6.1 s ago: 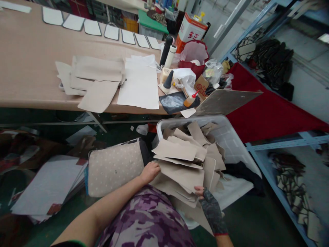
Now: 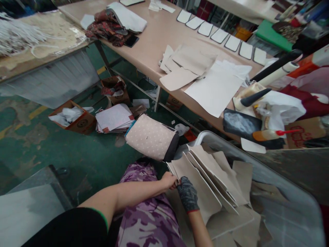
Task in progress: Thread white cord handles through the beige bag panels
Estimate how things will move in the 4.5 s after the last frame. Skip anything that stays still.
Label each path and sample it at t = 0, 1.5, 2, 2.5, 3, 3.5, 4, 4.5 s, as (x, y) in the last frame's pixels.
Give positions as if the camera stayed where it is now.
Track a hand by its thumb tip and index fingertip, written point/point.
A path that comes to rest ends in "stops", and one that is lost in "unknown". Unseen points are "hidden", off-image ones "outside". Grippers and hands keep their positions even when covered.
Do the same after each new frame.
left hand: (176, 183)/(178, 184) (180, 181)/(179, 180) (176, 177)/(179, 181) (179, 172)/(180, 182) (178, 172)/(178, 181) (176, 174)/(178, 178) (178, 174)/(179, 178) (180, 178)/(180, 177)

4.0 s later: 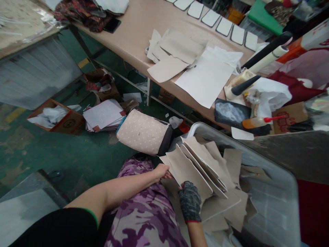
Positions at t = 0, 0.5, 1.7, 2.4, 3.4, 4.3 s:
left hand: (170, 168)/(171, 172) (172, 172)/(172, 172) (174, 173)/(174, 173) (172, 172)/(172, 172) (186, 192)/(187, 192) (184, 188)/(185, 190)
right hand: (183, 187)/(183, 188) (185, 186)/(185, 188) (180, 177)/(180, 180) (195, 201)/(206, 197) (200, 205)/(201, 202) (202, 201)/(202, 198)

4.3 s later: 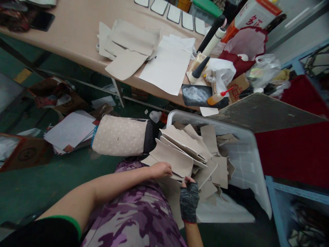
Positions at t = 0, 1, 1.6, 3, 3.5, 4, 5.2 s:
stack of beige bag panels: (176, 155) (175, 152) (176, 149) (180, 146) (181, 146) (182, 146) (179, 149)
left hand: (171, 176)/(171, 178) (165, 172)/(166, 174) (166, 170)/(164, 173) (174, 166)/(172, 168) (174, 165)/(173, 169) (175, 166)/(174, 169) (172, 172)/(172, 174)

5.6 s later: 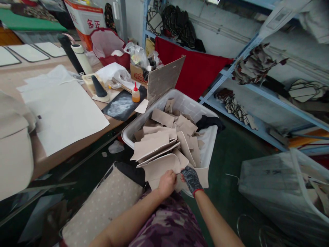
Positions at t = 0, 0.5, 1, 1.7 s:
left hand: (175, 180)/(176, 180) (172, 178)/(174, 180) (170, 183)/(171, 183) (167, 189)/(168, 186)
right hand: (180, 167)/(181, 171) (178, 168)/(181, 173) (179, 168)/(180, 174) (175, 175)/(176, 179)

